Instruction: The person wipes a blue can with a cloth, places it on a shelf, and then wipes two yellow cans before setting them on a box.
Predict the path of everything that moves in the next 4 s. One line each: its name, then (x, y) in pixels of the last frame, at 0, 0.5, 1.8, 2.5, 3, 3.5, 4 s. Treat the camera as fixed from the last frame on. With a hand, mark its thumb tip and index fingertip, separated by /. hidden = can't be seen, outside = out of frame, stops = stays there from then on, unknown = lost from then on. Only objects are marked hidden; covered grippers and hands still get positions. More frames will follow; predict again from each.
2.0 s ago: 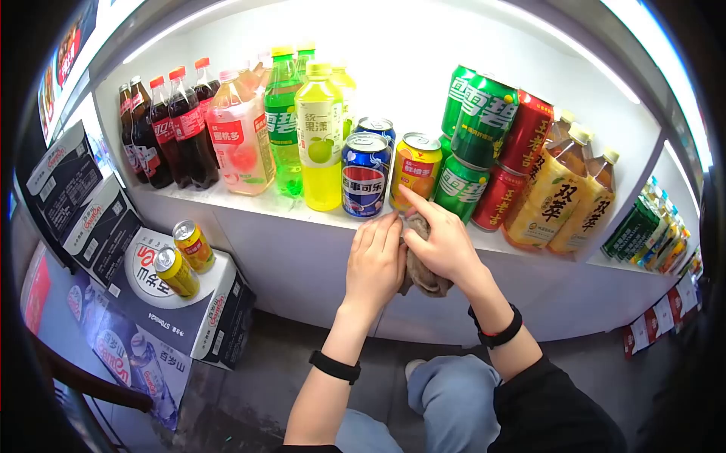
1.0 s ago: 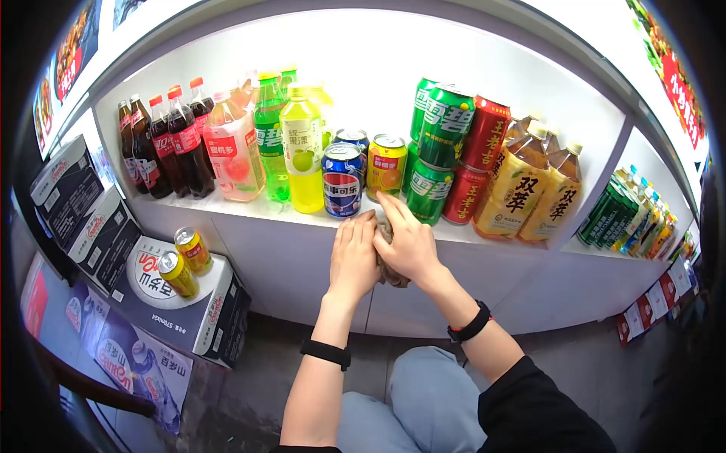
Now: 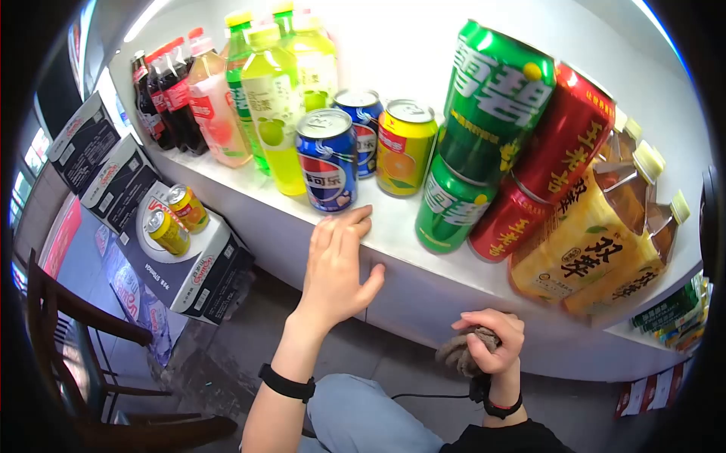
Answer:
gray-brown cloth: (467, 350) (538, 387) (501, 347) (524, 356) (516, 361) (508, 354) (476, 345)
yellow orange-juice can: (167, 232) (167, 232) (167, 232) (167, 232) (167, 232) (167, 233) (174, 245)
left hand: (374, 267)/(368, 225) (374, 265)/(369, 230) (371, 276)/(377, 223) (397, 145)/(405, 100) (412, 145)/(406, 87) (179, 231)/(139, 230) (182, 242)/(165, 250)
right hand: (467, 334)/(464, 315) (556, 374)/(558, 362) (513, 333)/(513, 310) (521, 352)/(512, 328) (523, 352)/(514, 332) (525, 345)/(516, 327) (518, 334)/(512, 312)

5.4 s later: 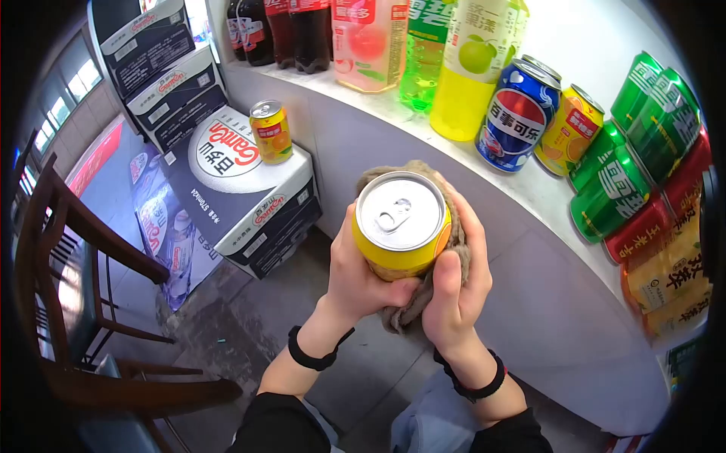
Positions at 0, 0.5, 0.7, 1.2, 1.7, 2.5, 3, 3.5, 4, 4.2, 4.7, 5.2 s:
gray-brown cloth: (437, 266) (496, 235) (503, 248) (453, 266) (515, 294) (475, 299) (472, 296) (489, 258) (414, 244) (383, 262) (416, 327) (433, 288)
yellow orange-juice can: (402, 226) (450, 270) (449, 282) (425, 273) (424, 268) (419, 271) (430, 273) (420, 247) (364, 221) (377, 216) (385, 252) (434, 207)
left hand: (422, 283)/(384, 200) (463, 302)/(450, 236) (461, 317)/(442, 238) (440, 306)/(426, 239) (433, 303)/(416, 230) (439, 311)/(413, 230) (447, 300)/(433, 238) (404, 257)/(443, 224) (316, 264)/(384, 208) (376, 265)/(392, 220) (353, 307)/(394, 214) (451, 250)/(399, 172)
right hand: (439, 249)/(448, 190) (482, 280)/(499, 258) (495, 278)/(500, 214) (494, 310)/(488, 290) (525, 277)/(537, 247) (478, 274)/(499, 264) (488, 256)/(512, 258) (472, 301)/(484, 247) (399, 311)/(391, 285) (387, 307)/(386, 278) (417, 290)/(402, 237) (429, 254)/(443, 208)

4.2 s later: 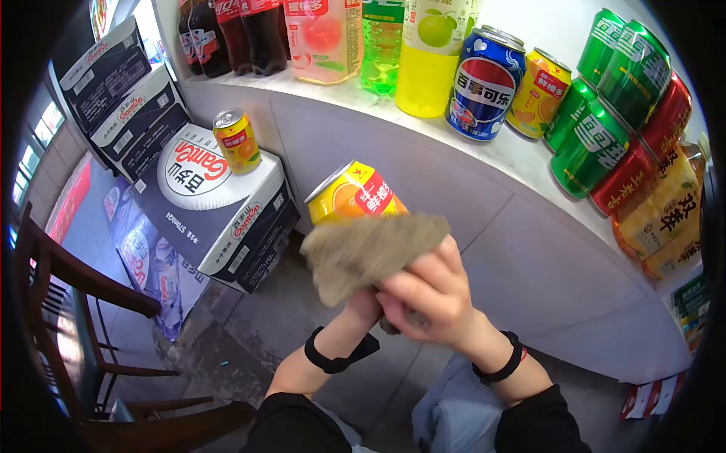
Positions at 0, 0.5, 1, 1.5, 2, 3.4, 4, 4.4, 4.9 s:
gray-brown cloth: (372, 251) (418, 312) (428, 269) (433, 275) (471, 222) hidden (444, 289) (480, 235) (399, 248)
yellow orange-juice can: (357, 206) (373, 240) (414, 186) (370, 189) (417, 220) (427, 234) (463, 218) (439, 215) (361, 206)
left hand: (365, 256)/(373, 208) (350, 302)/(374, 201) (440, 227)/(373, 156) (338, 191)/(350, 159) (411, 217)/(389, 174) (409, 248)/(403, 188) (467, 256)/(435, 181) (462, 257)/(407, 177) (294, 192)/(370, 158)
right hand: (385, 297)/(378, 267) (413, 274)/(387, 223) (417, 235)/(423, 187) (446, 226)/(452, 181) (465, 242)/(476, 180) (472, 229)/(442, 189) (475, 213)/(446, 202) (534, 265)/(508, 190) (420, 300)/(388, 281)

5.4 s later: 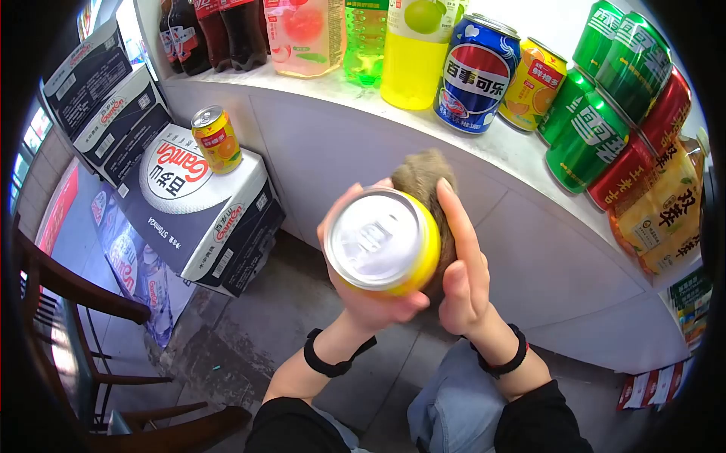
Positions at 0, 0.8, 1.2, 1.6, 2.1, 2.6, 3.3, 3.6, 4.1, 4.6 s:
gray-brown cloth: (432, 210) (426, 241) (423, 255) (431, 189) (434, 198) (435, 206) (374, 239) (372, 237) hidden hidden
yellow orange-juice can: (382, 242) (431, 256) (375, 212) (407, 235) (361, 252) (381, 220) (359, 227) (333, 228) (400, 290) (420, 248)
left hand: (427, 305)/(349, 191) (469, 309)/(395, 213) (423, 256)/(352, 180) (449, 283)/(363, 188) (323, 329)/(325, 181) (325, 244)/(351, 168) (302, 216)/(383, 185) (259, 232)/(329, 178) (414, 353)/(371, 242) (425, 333)/(385, 205)
right hand: (450, 270)/(429, 193) (458, 200)/(417, 196) (482, 253)/(431, 180) (496, 248)/(439, 172) (421, 229)/(382, 205) (404, 254)/(416, 183) (401, 304)/(353, 279) (395, 294)/(355, 257) (404, 213)/(356, 219) (421, 219)/(394, 212)

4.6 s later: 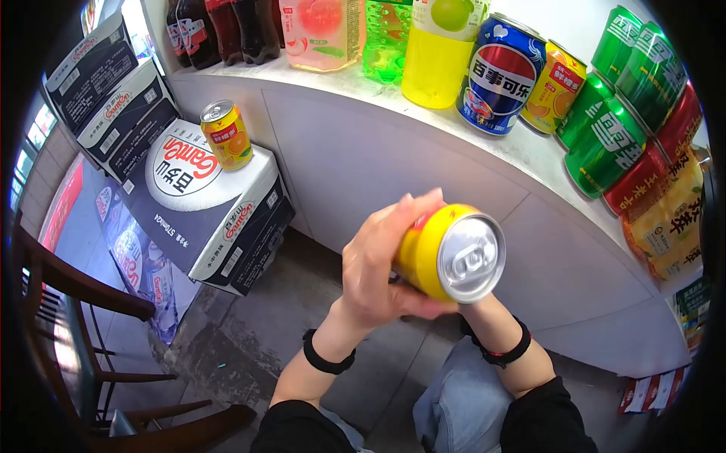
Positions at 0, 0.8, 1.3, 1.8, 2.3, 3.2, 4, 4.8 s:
gray-brown cloth: hidden (496, 201) (514, 262) (504, 306) (488, 303) (522, 238) (493, 251) (503, 252)
yellow orange-juice can: (448, 254) (464, 262) (456, 289) (418, 314) (554, 207) (560, 117) (559, 108) (559, 108)
left hand: (449, 339)/(413, 208) (490, 298)/(441, 206) (479, 329)/(472, 230) (450, 401)/(411, 233) (441, 369)/(338, 160) (290, 168)/(283, 138) (249, 156)/(196, 143) (250, 149)/(219, 135)
right hand: (442, 222)/(414, 214) (546, 266)/(489, 196) (503, 297)/(486, 287) (449, 371)/(460, 242) (506, 265)/(539, 172) (540, 158)/(576, 114) (552, 152)/(575, 102) (554, 156)/(578, 107)

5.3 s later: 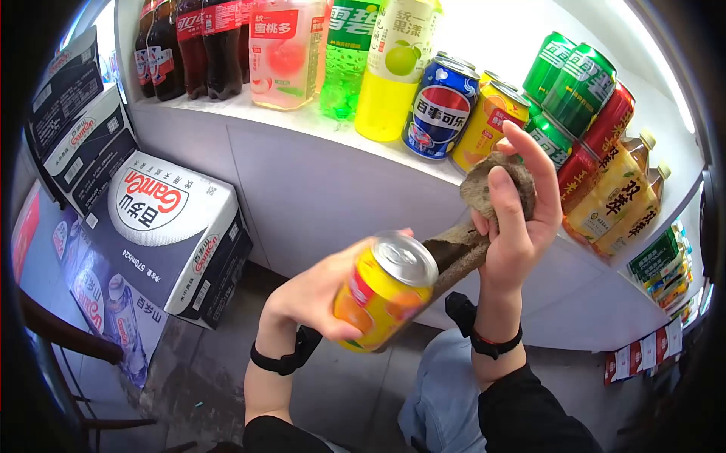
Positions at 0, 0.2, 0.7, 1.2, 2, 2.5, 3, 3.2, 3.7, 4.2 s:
gray-brown cloth: (476, 221) (473, 226) (379, 228) (438, 263) (454, 246) (497, 247) (478, 261) (501, 244) (471, 249) (440, 289)
yellow orange-juice can: (383, 292) (396, 306) (313, 229) (355, 241) (413, 263) (433, 271) (427, 277) (452, 284) (414, 275) (392, 280)
left hand: (363, 345)/(400, 243) (372, 359)/(408, 280) (241, 251)/(313, 195) (366, 260)/(356, 223) (419, 291)/(403, 233) (434, 303)/(416, 241) (433, 300)/(418, 243) (444, 313)/(436, 250) (436, 312)/(401, 248) (435, 325)/(396, 236)
right hand: (493, 176)/(500, 131) (481, 197)/(481, 160) (381, 303)/(384, 264) (435, 279)/(430, 257) (440, 275)/(439, 227) (508, 251)/(504, 224) (467, 280)/(469, 251) (537, 214)/(472, 224) (474, 292)/(450, 221) (437, 238)/(399, 233)

